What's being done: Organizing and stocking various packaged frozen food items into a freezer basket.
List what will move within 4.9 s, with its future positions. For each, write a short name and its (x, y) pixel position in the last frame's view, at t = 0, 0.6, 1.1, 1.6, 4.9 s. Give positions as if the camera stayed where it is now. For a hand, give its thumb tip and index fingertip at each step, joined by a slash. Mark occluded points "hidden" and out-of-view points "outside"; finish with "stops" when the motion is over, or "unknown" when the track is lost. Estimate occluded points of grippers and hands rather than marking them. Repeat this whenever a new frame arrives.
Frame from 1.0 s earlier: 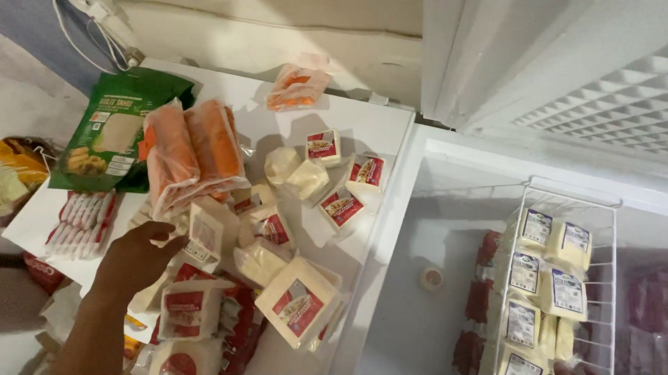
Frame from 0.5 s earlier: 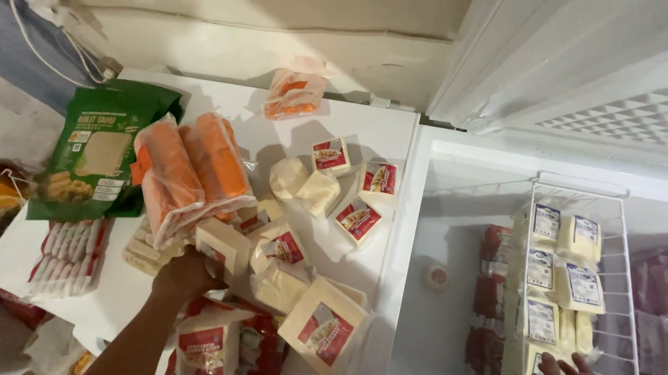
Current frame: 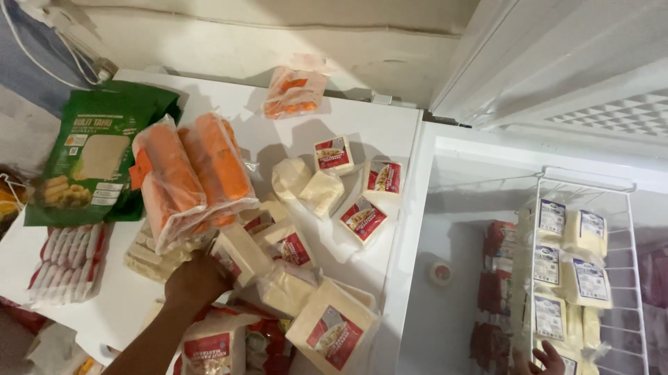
cheese block with purple and white label: hidden (202, 259) (156, 270) (198, 294) (599, 309)
left hand: (233, 278)/(203, 267) (202, 286)/(174, 256) (159, 303)/(116, 271) (219, 348)/(147, 296) outside
right hand: (537, 358)/(539, 354) (390, 366)/(402, 329) (361, 364)/(375, 333) (387, 360)/(394, 337) outside/(620, 353)

